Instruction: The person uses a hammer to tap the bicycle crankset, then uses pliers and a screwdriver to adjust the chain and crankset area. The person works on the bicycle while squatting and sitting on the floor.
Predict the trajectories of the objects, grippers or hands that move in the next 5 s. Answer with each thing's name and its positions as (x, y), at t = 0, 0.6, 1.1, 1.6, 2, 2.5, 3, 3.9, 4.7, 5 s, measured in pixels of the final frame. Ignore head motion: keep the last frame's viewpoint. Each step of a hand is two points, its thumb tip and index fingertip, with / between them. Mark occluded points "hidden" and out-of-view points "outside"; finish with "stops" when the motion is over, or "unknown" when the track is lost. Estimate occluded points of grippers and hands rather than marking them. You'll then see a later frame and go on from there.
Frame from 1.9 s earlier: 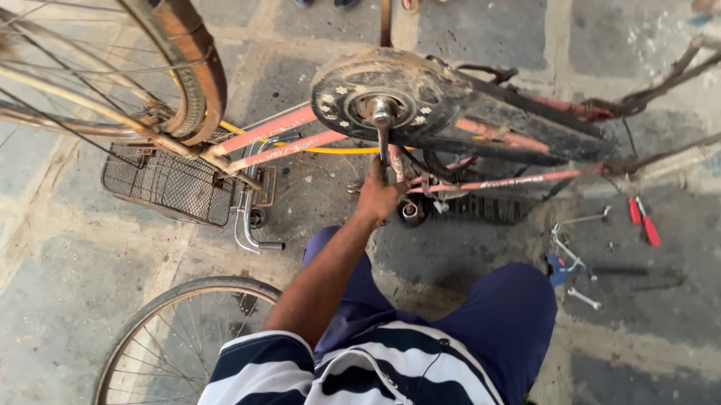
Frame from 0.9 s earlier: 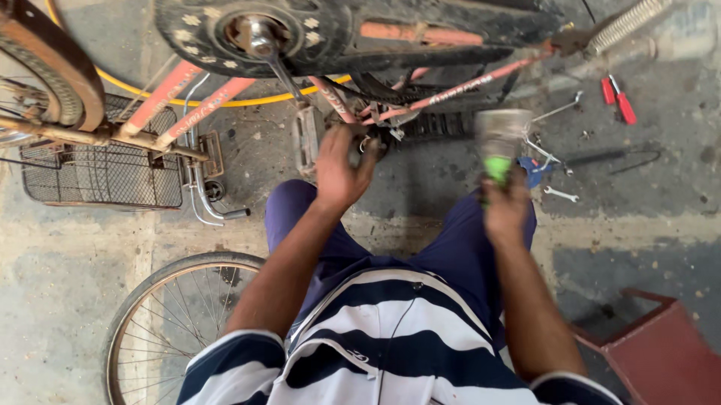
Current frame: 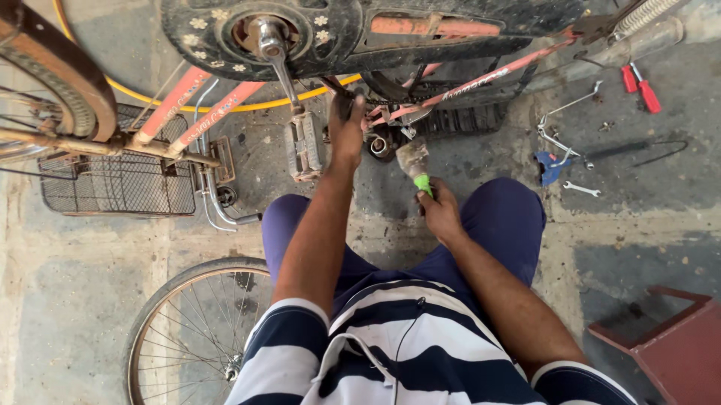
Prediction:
green-handled scraper: (418, 171) (401, 140) (387, 144) (362, 158) (400, 157) (394, 171) (375, 147) (357, 160) (371, 144) (385, 148)
bicycle chain: (341, 96) (318, 108) (317, 110) (316, 111) (362, 157) (374, 181) (381, 178) (371, 186) (384, 185) (385, 189)
left hand: (357, 84)/(346, 73) (327, 98)/(327, 94) (329, 107)/(316, 104) (327, 121)/(320, 103) (366, 143)/(357, 135) (369, 165)/(369, 161) (373, 170)/(372, 164) (362, 174)/(361, 164) (370, 177)/(368, 167) (376, 188)/(373, 175)
right hand: (413, 183)/(414, 169) (399, 145)/(400, 126) (382, 159)/(384, 143) (370, 173)/(369, 161) (403, 174)/(402, 155) (403, 179)/(391, 159) (390, 172)/(380, 154) (369, 171)/(365, 156) (388, 163)/(381, 148) (402, 172)/(397, 154)

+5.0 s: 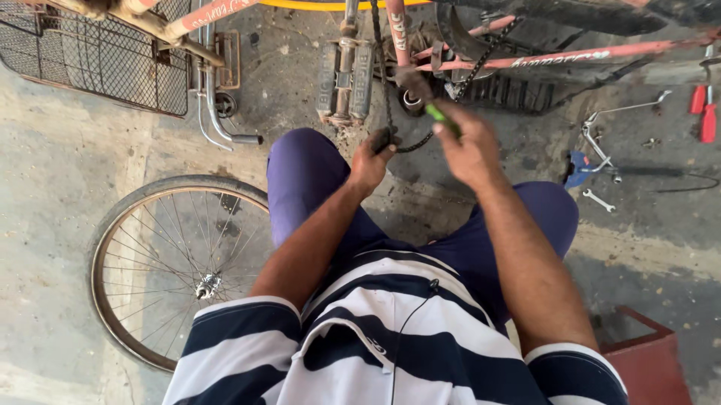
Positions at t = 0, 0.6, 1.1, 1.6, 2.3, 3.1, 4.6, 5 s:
green-handled scraper: (426, 101) (432, 171) (482, 100) (448, 132) (603, 169) hidden hidden hidden
bicycle chain: (408, 147) (399, 154) (398, 141) (394, 145) (371, 55) stops
left hand: (397, 142)/(397, 126) (388, 146)/(389, 142) (379, 142)/(382, 137) (370, 140)/(370, 134) (406, 135)/(409, 137) outside outside outside
right hand: (436, 135)/(436, 113) (440, 179)/(439, 167) (481, 130)/(485, 112) (463, 151)/(454, 128) (600, 196)/(601, 193) (536, 196)/(550, 199) (597, 127)/(604, 116) outside

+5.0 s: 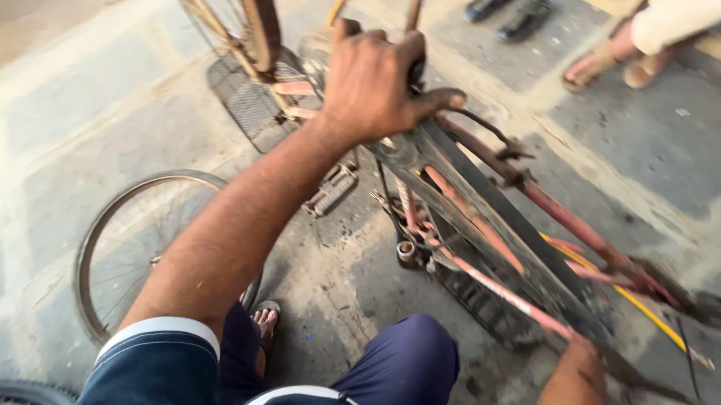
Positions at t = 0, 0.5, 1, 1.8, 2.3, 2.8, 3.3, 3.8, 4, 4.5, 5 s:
pink-handled pliers: hidden (537, 240) hidden hidden outside (410, 181) (429, 172) (452, 174) (426, 182) (479, 185) (525, 124)
left hand: (456, 100)/(408, 64) (448, 107)/(405, 68) (448, 101)/(408, 62) (472, 100)/(429, 63) (399, 123)/(453, 77) (474, 37)/(479, 65) outside/(489, 49) outside/(484, 56) outside/(481, 59) outside/(476, 68) outside/(489, 54)
right hand: (588, 216)/(596, 211) (604, 11)/outside unknown

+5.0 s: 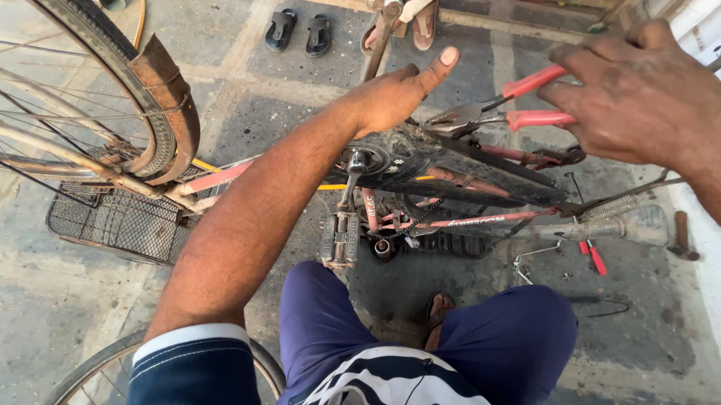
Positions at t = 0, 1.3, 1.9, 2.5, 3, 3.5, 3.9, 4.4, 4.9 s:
pink-handled pliers: (496, 113) (478, 100) (479, 103) (481, 106) (478, 109) (480, 103) stops
left hand: (447, 59)/(420, 81) (451, 60)/(423, 78) (408, 73)/(404, 95) (449, 60)/(425, 85) (448, 65)/(429, 83) (447, 61)/(426, 60) (445, 59)/(420, 50) (445, 56)/(429, 81) (444, 60)/(426, 81)
right hand: (574, 119)/(560, 96) (571, 71)/(550, 40) unknown

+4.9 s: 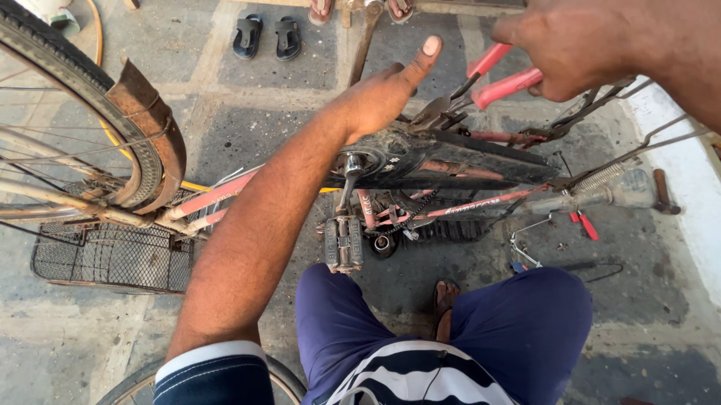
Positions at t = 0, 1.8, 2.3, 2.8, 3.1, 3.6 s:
pink-handled pliers: (469, 90) outside outside (521, 316) stops
right hand: (544, 77)/(514, 37) (471, 342)/(480, 330) outside/(498, 398) (511, 320)/(526, 312) (556, 347)/(590, 337) (699, 308)/outside

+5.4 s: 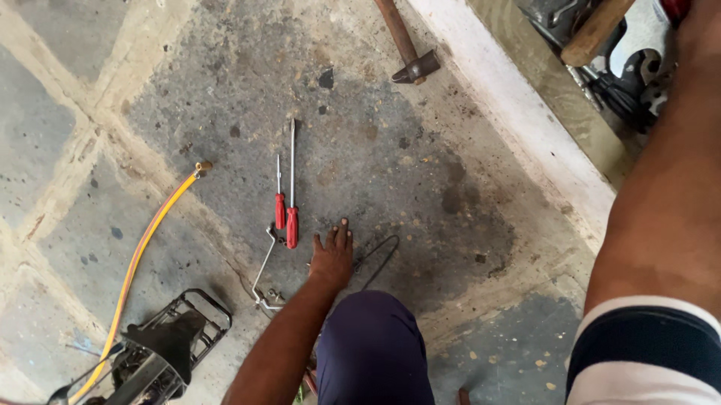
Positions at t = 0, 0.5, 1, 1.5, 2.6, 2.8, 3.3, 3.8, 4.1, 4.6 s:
red adjustable pliers: (674, 9) (536, 135) (391, 268) outside outside outside outside outside outside outside
left hand: (346, 260)/(348, 231) (362, 247)/(357, 224) (362, 279)/(364, 262) outside outside outside outside outside outside outside

